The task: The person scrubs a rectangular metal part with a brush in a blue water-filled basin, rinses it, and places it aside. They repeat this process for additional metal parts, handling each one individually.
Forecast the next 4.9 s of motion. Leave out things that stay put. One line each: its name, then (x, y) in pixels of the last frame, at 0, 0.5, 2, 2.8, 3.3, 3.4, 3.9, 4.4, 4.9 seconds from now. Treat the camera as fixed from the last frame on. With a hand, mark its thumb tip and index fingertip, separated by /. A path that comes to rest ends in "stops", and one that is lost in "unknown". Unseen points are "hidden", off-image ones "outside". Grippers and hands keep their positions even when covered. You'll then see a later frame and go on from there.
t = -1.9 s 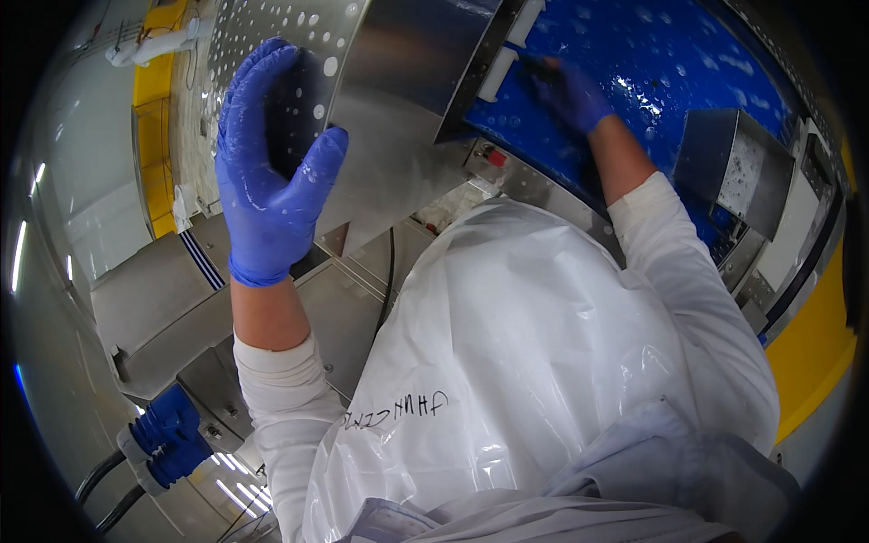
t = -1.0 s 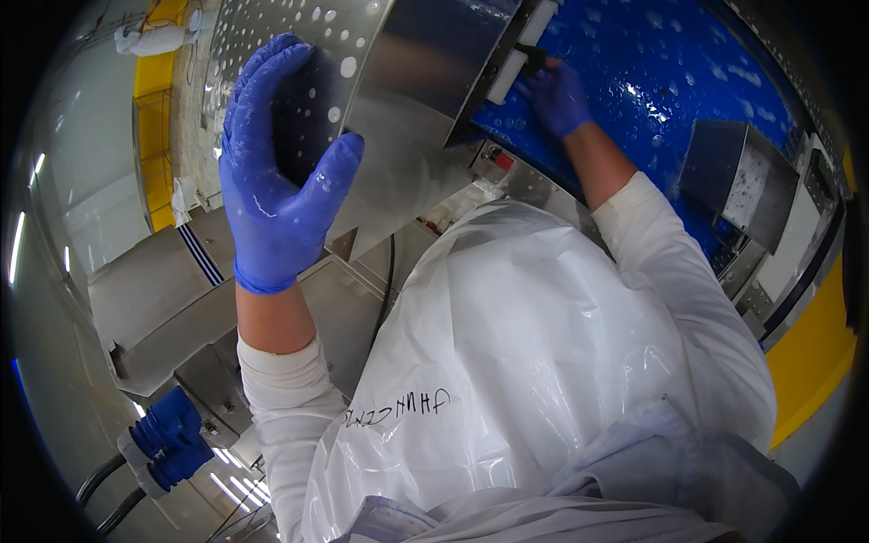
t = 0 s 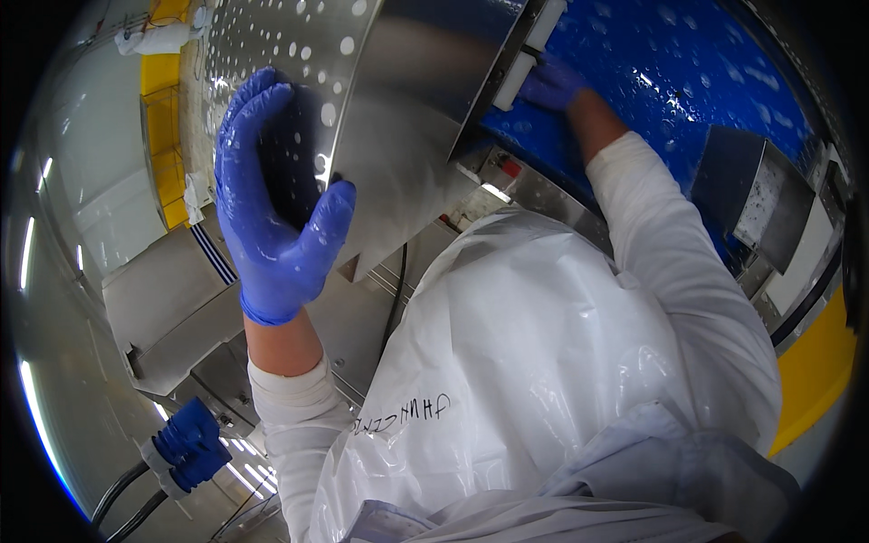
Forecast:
dark green scouring pad: (532, 54) (532, 56) hidden (567, 48) (567, 25) (571, 26) (565, 15) hidden hidden
left hand: (329, 179)/(277, 89) (339, 180)/(274, 87) (339, 178)/(266, 89) (338, 182)/(265, 92) (332, 179)/(268, 92) (330, 182)/(268, 94) (336, 180)/(267, 89) (330, 189)/(268, 100) (336, 190)/(262, 99)
right hand: (531, 49)/(509, 46) (528, 54)/(500, 55) (507, 56)/(484, 57) (580, 52)/(564, 50) (568, 19)/(561, 22) (571, 16)/(564, 20) (564, 10)/(549, 9) (528, 2)/(513, 6) (521, 7)/(508, 8)

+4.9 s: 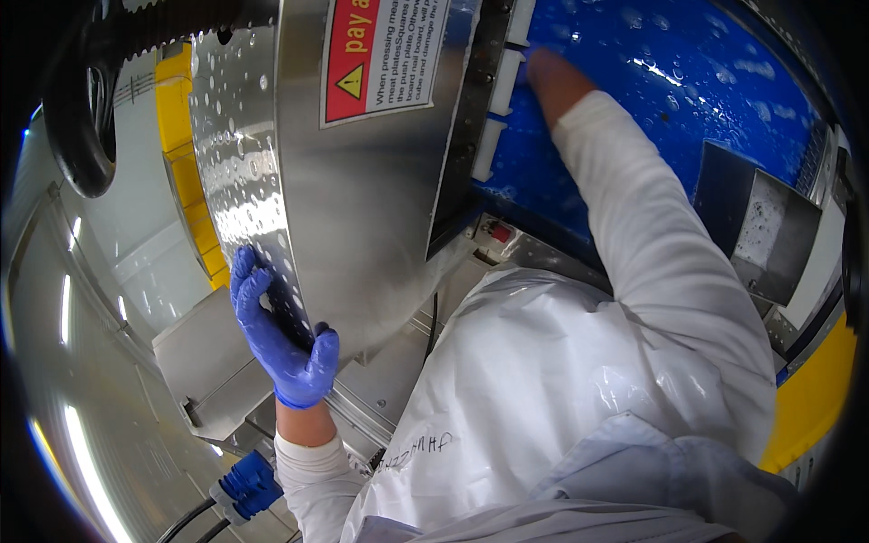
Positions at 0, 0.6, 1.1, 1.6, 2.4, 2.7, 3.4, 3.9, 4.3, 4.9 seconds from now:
dark green scouring pad: hidden hidden hidden hidden (555, 5) (548, 4) (547, 3) outside outside outside
right hand: (491, 47)/(480, 49) (499, 47)/(484, 54) (496, 62)/(484, 63) (483, 50)/(475, 56) (547, 0)/(539, 9) (525, 3)/(506, 4) (521, 2)/outside outside outside outside

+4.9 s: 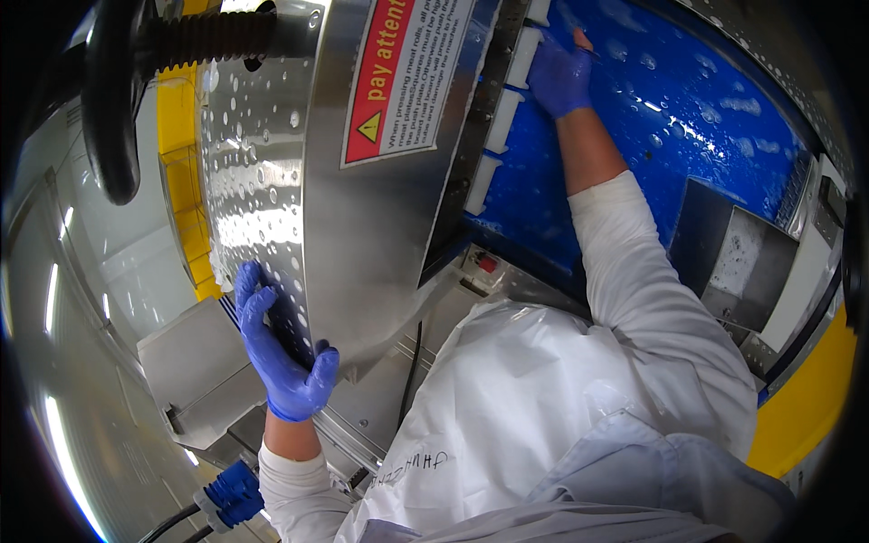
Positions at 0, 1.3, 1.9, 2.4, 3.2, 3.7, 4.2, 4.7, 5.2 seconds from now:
dark green scouring pad: (540, 29) hidden (557, 45) hidden hidden hidden hidden hidden hidden
left hand: (326, 344)/(264, 285) (330, 352)/(261, 284) (329, 351)/(259, 286) (329, 351)/(260, 285) (326, 362)/(261, 284) (329, 369)/(262, 287) (330, 374)/(263, 289) (331, 378)/(261, 287) (334, 385)/(260, 289)
right hand: (571, 26)/(520, 20) (592, 29)/(525, 26) (573, 49)/(566, 36) outside outside outside outside outside outside

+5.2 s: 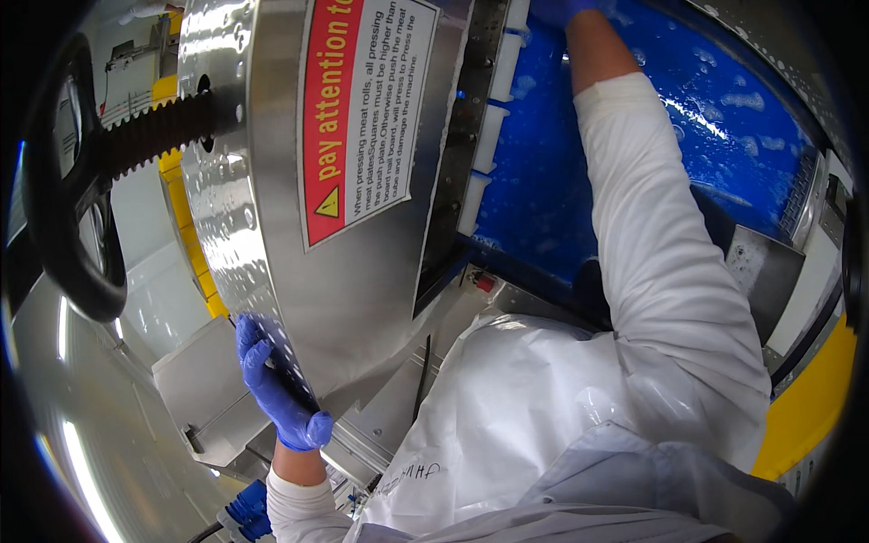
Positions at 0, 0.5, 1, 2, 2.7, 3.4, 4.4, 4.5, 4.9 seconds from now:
dark green scouring pad: hidden hidden hidden (569, 1) (525, 12) hidden outside (523, 2) (531, 15)
left hand: (338, 425)/(261, 341) (329, 427)/(257, 335) (324, 385)/(260, 323) (322, 370)/(267, 326) (335, 385)/(268, 331) (335, 385)/(271, 330) (336, 388)/(270, 332) (333, 388)/(267, 331) (329, 384)/(264, 332)
right hand: outside outside (676, 76)/(669, 37) (574, 10)/(579, 1) (523, 16)/(523, 0) outside (529, 7)/outside outside outside

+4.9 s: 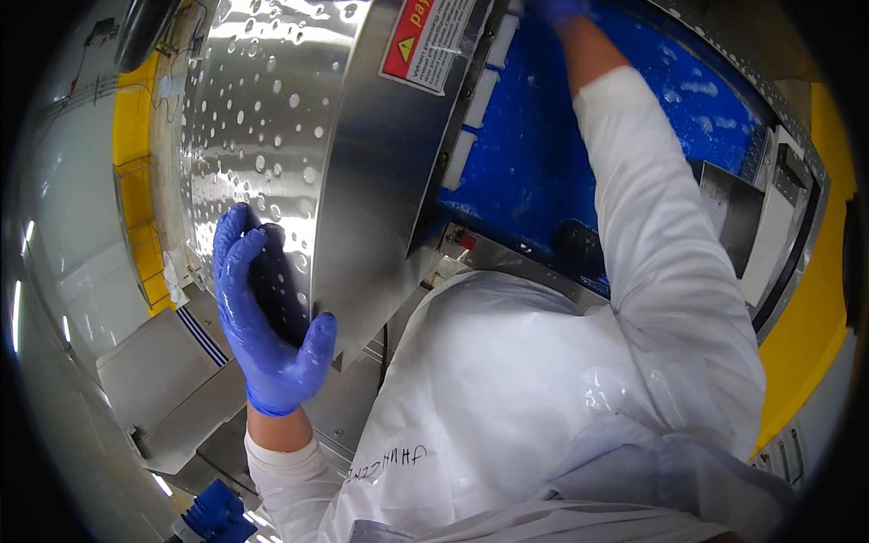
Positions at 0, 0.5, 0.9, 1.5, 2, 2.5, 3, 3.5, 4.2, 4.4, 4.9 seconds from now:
dark green scouring pad: (521, 11) (528, 26) (533, 38) hidden hidden hidden (493, 61) (474, 136) (678, 149) (734, 163) (458, 158)
rectangular stainless steel container: (722, 217) (722, 217) (722, 217) (722, 217) (722, 217) (722, 217) (722, 217) (722, 217) (722, 217) (692, 228) (696, 242)
left hand: (320, 309)/(254, 228) (323, 307)/(250, 223) (320, 310)/(245, 226) (317, 307)/(245, 223) (326, 314)/(245, 227) (323, 310)/(250, 224) (322, 301)/(256, 221) (317, 287)/(256, 219) (280, 260)/(224, 208) (273, 244)/(230, 200) (273, 236)/(235, 191)
right hand: outside outside (531, 27)/(535, 19) outside outside (517, 20)/(510, 8) (497, 59)/(488, 42) (477, 147)/(474, 131) (685, 190)/(685, 174) (725, 165)/(722, 132) (469, 160)/(460, 137)

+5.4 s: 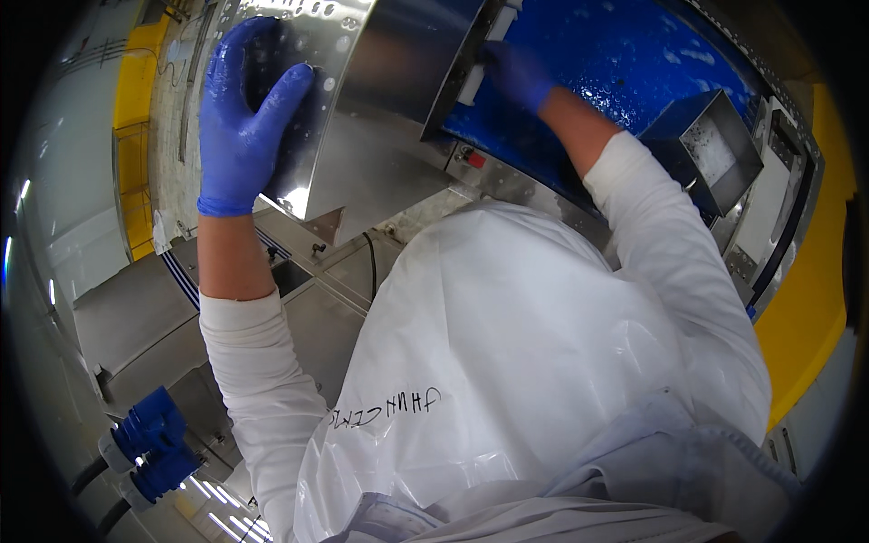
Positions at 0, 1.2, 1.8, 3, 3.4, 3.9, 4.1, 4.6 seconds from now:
dark green scouring pad: (486, 57) (487, 55) (462, 122) (487, 117) (577, 130) hidden hidden hidden
right hand: (486, 68)/(481, 53) (493, 64)/(486, 52) (470, 120)/(463, 119) (488, 132)/(482, 124) (584, 139)/(571, 117) (697, 149)/(695, 144) (677, 139)/(672, 140) (670, 138)/(667, 136)

